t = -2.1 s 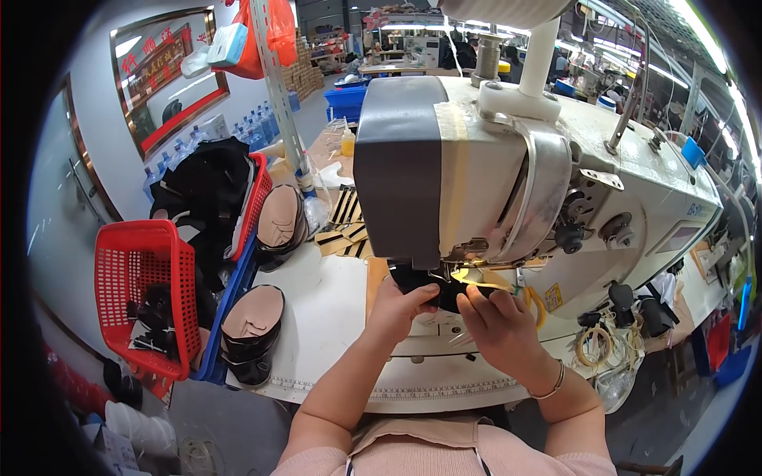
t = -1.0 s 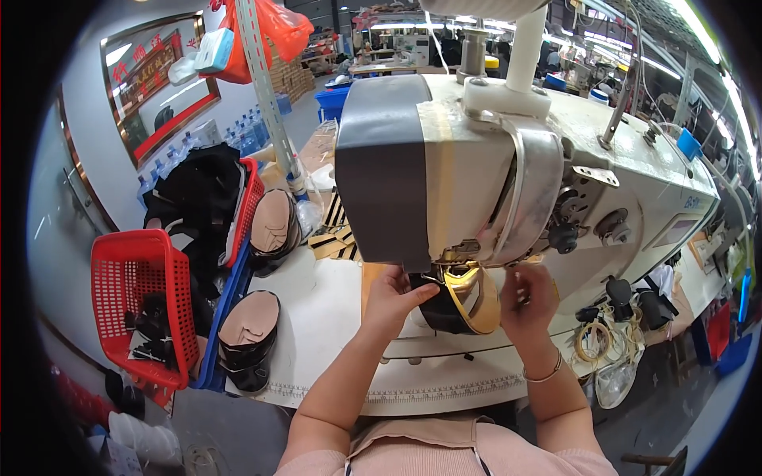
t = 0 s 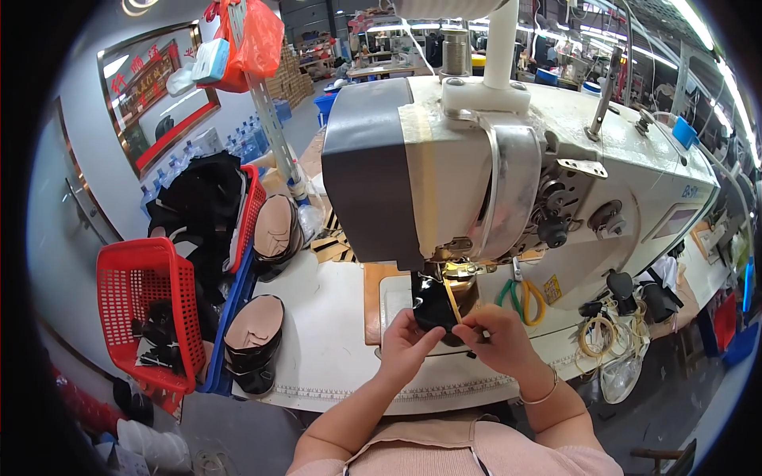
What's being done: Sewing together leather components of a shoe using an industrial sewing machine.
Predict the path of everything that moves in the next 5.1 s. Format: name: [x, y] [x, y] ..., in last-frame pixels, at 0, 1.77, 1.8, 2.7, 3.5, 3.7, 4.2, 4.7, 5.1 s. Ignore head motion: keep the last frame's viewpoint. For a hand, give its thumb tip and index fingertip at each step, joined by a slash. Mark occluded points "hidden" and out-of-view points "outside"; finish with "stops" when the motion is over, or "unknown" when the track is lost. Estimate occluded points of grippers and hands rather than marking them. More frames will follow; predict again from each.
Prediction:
small metal thread snips: [483, 334] [469, 314] [468, 312] hidden hidden hidden hidden hidden [492, 318]
left hand: [439, 325]/[427, 313] [428, 296]/[423, 278] [427, 293]/[422, 276] [434, 319]/[433, 307] [430, 319]/[429, 311] [432, 318]/[428, 311] [426, 290]/[422, 286] [422, 277]/[420, 274] [417, 270]/[416, 262]
right hand: [458, 328]/[465, 325] [446, 316]/[447, 317] [444, 313]/[446, 314] [457, 326]/[456, 319] [449, 336]/[458, 323] [449, 333]/[455, 325] [446, 314]/[454, 304] [445, 312]/[463, 301] [470, 305]/[482, 303]

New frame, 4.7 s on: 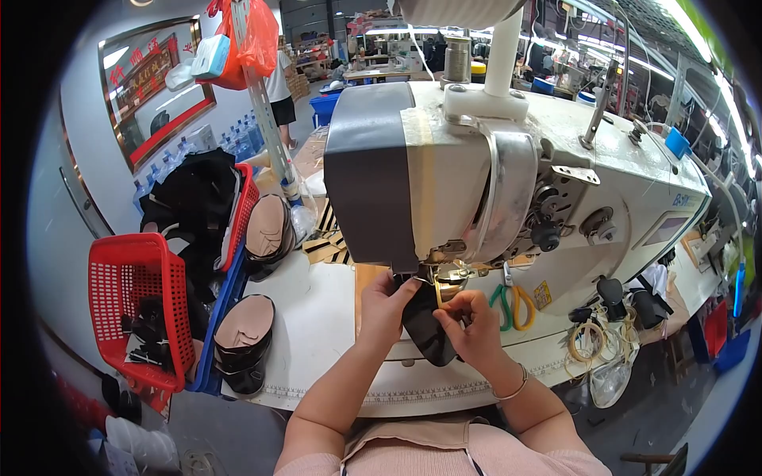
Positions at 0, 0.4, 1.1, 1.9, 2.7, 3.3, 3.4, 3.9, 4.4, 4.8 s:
black leather shoe upper with tan lining: [429, 319] [428, 320] [433, 314] [291, 172] [270, 221] stops
black leather shoe upper with tan lining: [244, 328] [244, 328] [244, 328] [244, 328] [240, 328] [231, 325] [231, 326] [303, 369] [447, 299] [436, 300]
small metal thread snips: hidden [484, 321] [492, 311] [512, 378] [487, 379] [475, 385] [475, 384] [466, 367] hidden hidden
left hand: [415, 279]/[413, 277] [411, 273]/[409, 265] [409, 280]/[416, 262] [268, 199]/[262, 197] [266, 337]/[266, 339] [256, 322]/[258, 322] [247, 322]/[252, 324] [296, 341]/[300, 342] [417, 281]/[420, 275] [416, 276]/[412, 277]
right hand: [438, 314]/[456, 304] [463, 307]/[474, 306] [488, 277]/[489, 268] [511, 371]/[512, 367] [487, 377]/[483, 370] [480, 382]/[474, 377] [478, 381]/[473, 377] [448, 377]/[450, 356] [487, 250]/[487, 248] [445, 275]/[450, 268]

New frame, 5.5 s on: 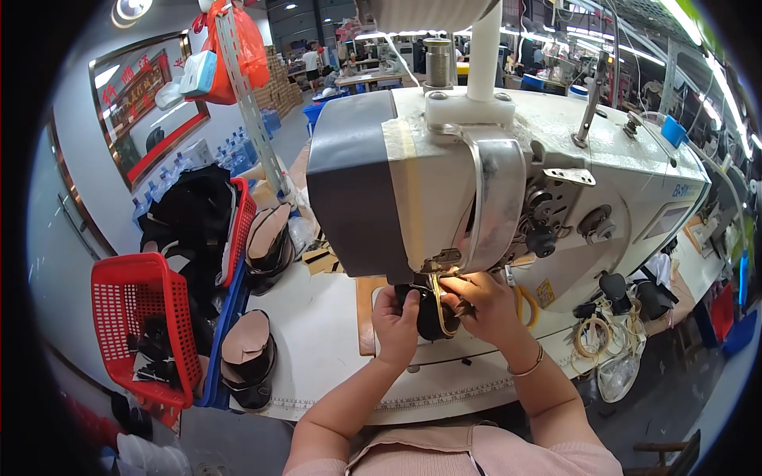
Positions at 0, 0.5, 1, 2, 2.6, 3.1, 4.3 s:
black leather shoe upper with tan lining: [433, 309] [429, 310] [439, 304] [422, 305] [424, 308] [427, 313] [436, 325]
small metal thread snips: hidden hidden hidden [456, 343] hidden hidden [481, 313]
left hand: [414, 290]/[408, 292] [415, 289]/[410, 288] [428, 324]/[424, 312] [422, 308]/[413, 293] [411, 281]/[410, 279] [424, 326]/[419, 326] [442, 339]/[438, 327]
right hand: [449, 296]/[449, 282] [454, 295]/[444, 280] [483, 285]/[492, 273] [438, 329]/[449, 331] [438, 316]/[441, 314] [443, 332]/[446, 328] [455, 310]/[461, 304]

